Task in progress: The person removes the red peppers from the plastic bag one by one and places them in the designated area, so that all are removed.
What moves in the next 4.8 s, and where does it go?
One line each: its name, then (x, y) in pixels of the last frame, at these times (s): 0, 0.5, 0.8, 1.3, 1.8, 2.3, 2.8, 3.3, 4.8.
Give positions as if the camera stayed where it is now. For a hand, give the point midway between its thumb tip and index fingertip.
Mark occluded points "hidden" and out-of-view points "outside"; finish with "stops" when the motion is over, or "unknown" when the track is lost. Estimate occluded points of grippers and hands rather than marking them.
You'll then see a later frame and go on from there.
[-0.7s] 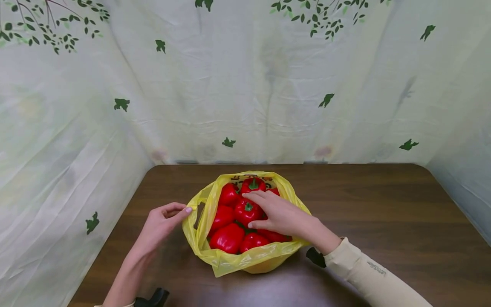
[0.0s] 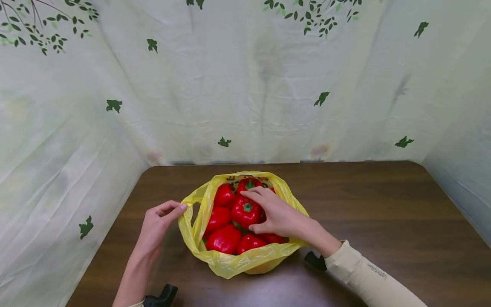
red bell pepper: (246, 211) (256, 210) (266, 206) (298, 191) (322, 185) (330, 188) (326, 187) stops
right hand: (238, 211) (248, 212) (259, 208) (292, 192) (314, 185) (321, 188) (318, 186) (317, 185) (270, 202)

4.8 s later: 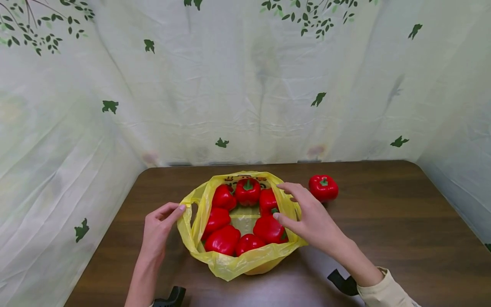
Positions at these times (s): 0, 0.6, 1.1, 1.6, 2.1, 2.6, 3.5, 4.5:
red bell pepper: (268, 229) (266, 229) (269, 228) (268, 229) (262, 223) (255, 216) (250, 212) (293, 207)
right hand: (268, 202) (254, 226) (264, 228) (264, 230) (258, 225) (253, 218) (244, 213) (280, 208)

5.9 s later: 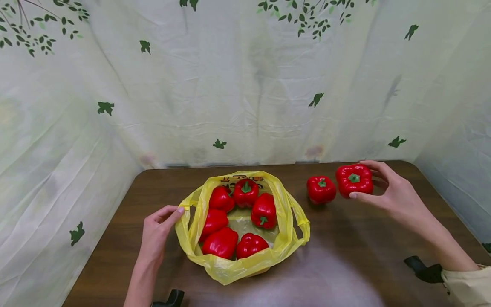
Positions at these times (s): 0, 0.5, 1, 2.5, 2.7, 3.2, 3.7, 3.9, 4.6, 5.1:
red bell pepper: (354, 181) (356, 186) (350, 189) stops
red bell pepper: (264, 211) (264, 211) (264, 211) (264, 211) (264, 211) (264, 211) (264, 211) (264, 211) (260, 214) (257, 220)
right hand: (347, 179) (350, 183) (346, 184) (336, 180) (324, 185) (295, 196) (261, 205) (248, 212) (253, 210) (256, 215)

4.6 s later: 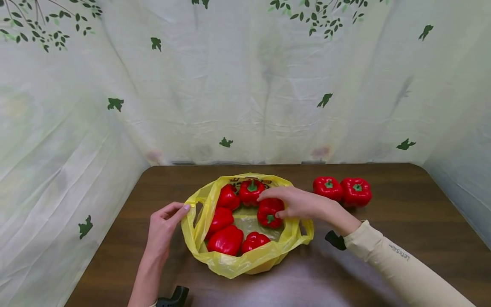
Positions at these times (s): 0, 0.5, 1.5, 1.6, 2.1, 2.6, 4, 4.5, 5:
red bell pepper: (270, 213) (267, 218) (259, 217) (259, 216) (268, 207) (293, 202) (360, 195) (386, 195) (399, 195)
right hand: (260, 209) (261, 215) (255, 215) (256, 215) (266, 207) (291, 206) (360, 198) (385, 198) (399, 197)

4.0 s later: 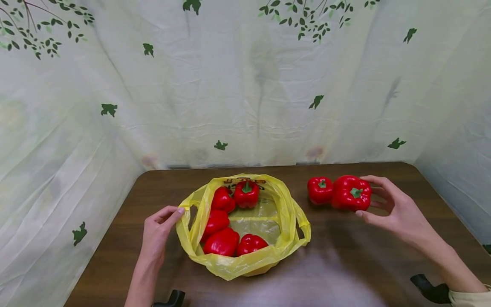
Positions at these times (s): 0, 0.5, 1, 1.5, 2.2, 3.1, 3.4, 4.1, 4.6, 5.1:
red bell pepper: (351, 194) (376, 193) (389, 193) (382, 193) (377, 190) stops
right hand: (351, 197) (376, 196) (389, 194) (382, 193) (377, 190) (376, 189) (375, 189) (375, 177) (343, 182) (308, 201)

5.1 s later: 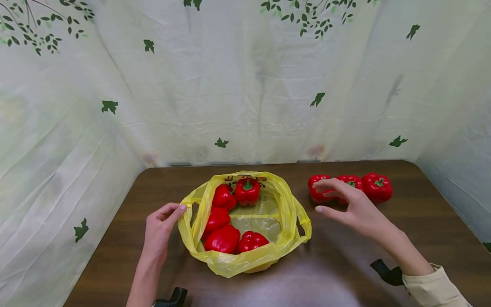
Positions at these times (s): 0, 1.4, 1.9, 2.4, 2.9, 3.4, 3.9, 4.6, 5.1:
red bell pepper: (252, 242) (252, 244) (253, 244) (255, 239) (257, 230) (261, 229) (269, 227) (290, 223) (305, 227)
right hand: (309, 199) (241, 242) (244, 244) (246, 238) (249, 229) (253, 229) (259, 228) (281, 223) (295, 226)

